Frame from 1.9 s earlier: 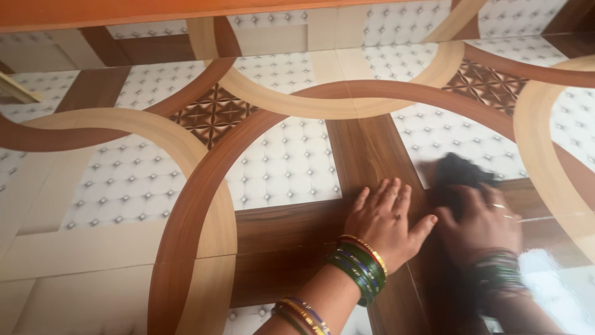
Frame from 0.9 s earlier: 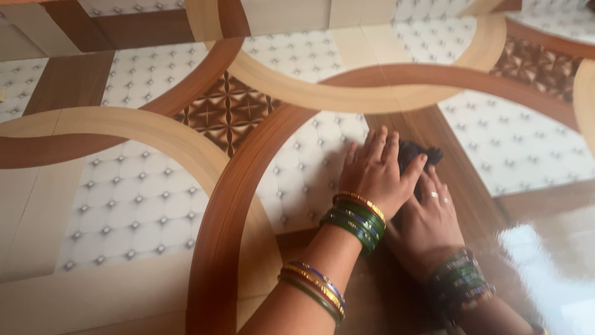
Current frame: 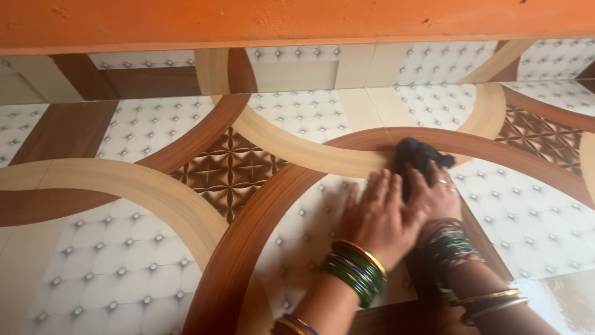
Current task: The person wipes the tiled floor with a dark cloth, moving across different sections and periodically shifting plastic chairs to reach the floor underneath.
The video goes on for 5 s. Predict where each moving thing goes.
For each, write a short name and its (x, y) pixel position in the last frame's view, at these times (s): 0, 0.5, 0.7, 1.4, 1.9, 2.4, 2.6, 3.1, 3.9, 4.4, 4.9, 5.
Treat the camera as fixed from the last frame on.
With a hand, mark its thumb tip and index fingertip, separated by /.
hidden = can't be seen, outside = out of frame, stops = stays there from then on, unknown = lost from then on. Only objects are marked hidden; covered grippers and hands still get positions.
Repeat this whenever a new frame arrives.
dark cloth: (418, 158) (384, 160) (419, 156) (498, 133) (383, 116) (488, 116) (528, 114) (450, 97) (334, 89) (263, 119) (327, 150) (345, 153)
left hand: (425, 205)/(393, 170) (393, 193)/(367, 164) (417, 201)/(389, 171) (449, 172)/(423, 144) (404, 145)/(381, 123) (458, 150)/(434, 131) (472, 151)/(447, 128) (426, 147)/(405, 124) (322, 128)/(300, 111) (282, 140)/(259, 125) (342, 178)/(312, 154) (353, 181)/(322, 157)
right hand: (396, 193)/(412, 162) (376, 202)/(383, 172) (410, 190)/(417, 163) (463, 154)/(492, 136) (372, 170)/(371, 132) (476, 140)/(486, 121) (498, 130)/(520, 120) (428, 121)/(445, 101) (313, 120)/(329, 95) (266, 172)/(256, 138) (325, 198)/(325, 164) (341, 196)/(343, 163)

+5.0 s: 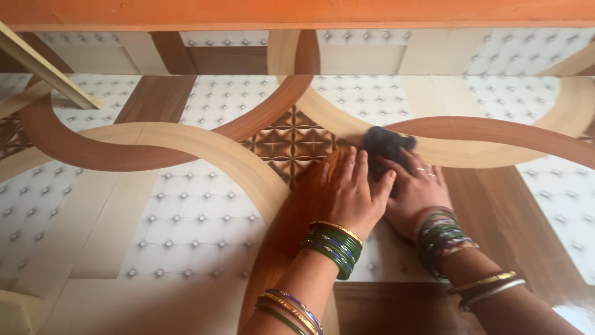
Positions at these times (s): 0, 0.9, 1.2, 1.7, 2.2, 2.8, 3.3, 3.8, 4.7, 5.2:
dark cloth: (385, 147) (523, 191) (435, 169) (319, 199) (371, 233) (435, 226) (279, 151) (330, 139) (405, 88) (300, 85)
left hand: (393, 174)/(362, 149) (429, 237)/(399, 197) (383, 233)/(353, 195) (330, 241)/(301, 200) (343, 273)/(315, 225) (335, 246)/(310, 203) (255, 173)/(235, 149) (295, 169)/(273, 145) (330, 144)/(312, 125) (296, 137)/(266, 125)
right hand: (379, 188)/(382, 156) (464, 206)/(501, 188) (387, 196)/(418, 170) (297, 261)/(307, 216) (364, 295)/(373, 249) (380, 256)/(417, 227) (258, 191)/(264, 156) (318, 178)/(334, 148) (379, 107)/(402, 93) (287, 115)/(298, 96)

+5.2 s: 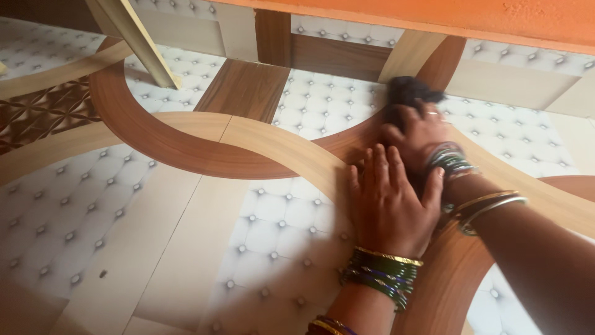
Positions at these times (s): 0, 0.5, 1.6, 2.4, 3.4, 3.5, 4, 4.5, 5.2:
dark cloth: (409, 95) (402, 107) (476, 226) (494, 245) (322, 201) (329, 221) outside outside outside
left hand: (438, 169)/(385, 143) (423, 160)/(371, 135) (472, 276)/(417, 220) (433, 327)/(384, 257) (347, 314)/(303, 246) (363, 318)/(318, 247) outside/(499, 307) outside outside
right hand: (387, 129)/(399, 107) (402, 145)/(402, 122) (426, 284)/(445, 234) (472, 311)/(489, 260) (323, 282)/(315, 232) (329, 317)/(321, 253) outside/(589, 319) outside outside

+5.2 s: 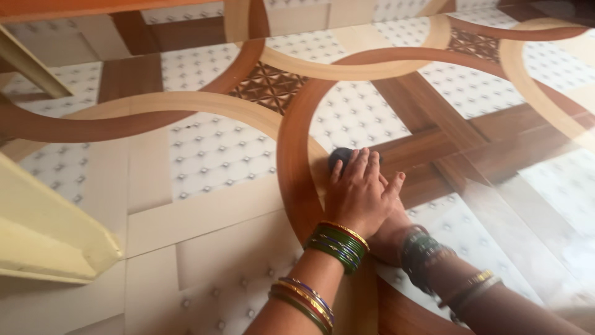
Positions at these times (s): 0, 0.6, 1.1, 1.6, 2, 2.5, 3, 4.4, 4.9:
dark cloth: (344, 158) (348, 165) (462, 158) outside outside (521, 174) outside outside outside
left hand: (402, 175)/(374, 151) (441, 175)/(407, 146) (524, 189)/(481, 158) outside/(551, 194) outside/(589, 210) (576, 192)/(531, 163) outside outside outside
right hand: (344, 220)/(341, 185) (339, 211)/(334, 185) (455, 213)/(467, 175) (587, 229)/outside outside (497, 220)/(508, 186) outside outside outside

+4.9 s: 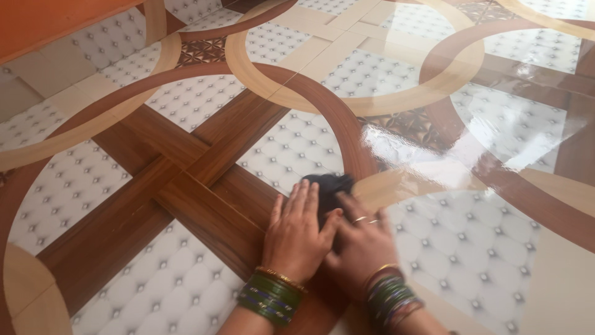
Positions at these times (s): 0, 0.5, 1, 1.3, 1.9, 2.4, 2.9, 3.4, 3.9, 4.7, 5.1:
dark cloth: (327, 191) (521, 202) (509, 226) (460, 222) (532, 241) outside (570, 276) (436, 205) (531, 181) (528, 168) (468, 213)
left hand: (338, 213)/(311, 183) (411, 268)/(380, 225) (442, 271)/(408, 229) (452, 247)/(420, 208) (521, 273)/(483, 223) outside/(578, 270) (553, 303)/(514, 246) (548, 274)/(501, 220) (560, 229)/(509, 183) (542, 305)/(477, 249) outside/(426, 287)
right hand: (325, 249)/(332, 210) (495, 230)/(513, 205) (457, 254)/(484, 229) (419, 266)/(436, 230) (500, 280)/(516, 248) outside (501, 309)/(541, 278) (429, 260)/(441, 226) (509, 218)/(517, 189) (507, 202)/(521, 175) (437, 251)/(453, 217)

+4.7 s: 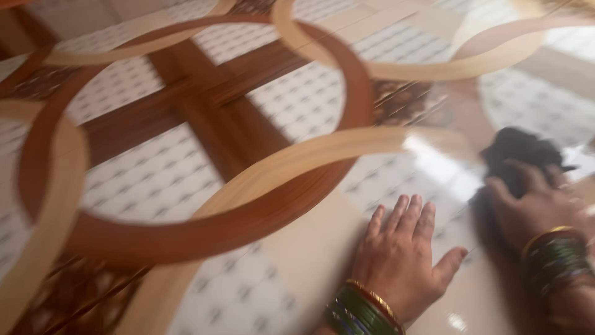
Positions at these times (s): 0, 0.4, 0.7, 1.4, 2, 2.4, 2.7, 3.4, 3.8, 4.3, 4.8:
dark cloth: (522, 154) (439, 182) (321, 178) (329, 220) (502, 275) (530, 290) (522, 285) (497, 288) (315, 242) (323, 271) outside
left hand: (460, 257)/(424, 205) (385, 268)/(355, 214) (304, 267)/(276, 213) (314, 313)/(288, 251) outside/(420, 303) outside/(432, 291) outside/(441, 291) outside/(389, 276) (331, 277)/(307, 227) (343, 320)/(315, 256) outside
right hand: (489, 184)/(517, 162) (400, 212)/(426, 186) (298, 220)/(306, 191) (319, 279)/(334, 238) (466, 315)/(494, 279) (490, 325)/(518, 291) (481, 322)/(509, 290) (432, 321)/(472, 289) (277, 303)/(292, 256) outside/(309, 306) outside

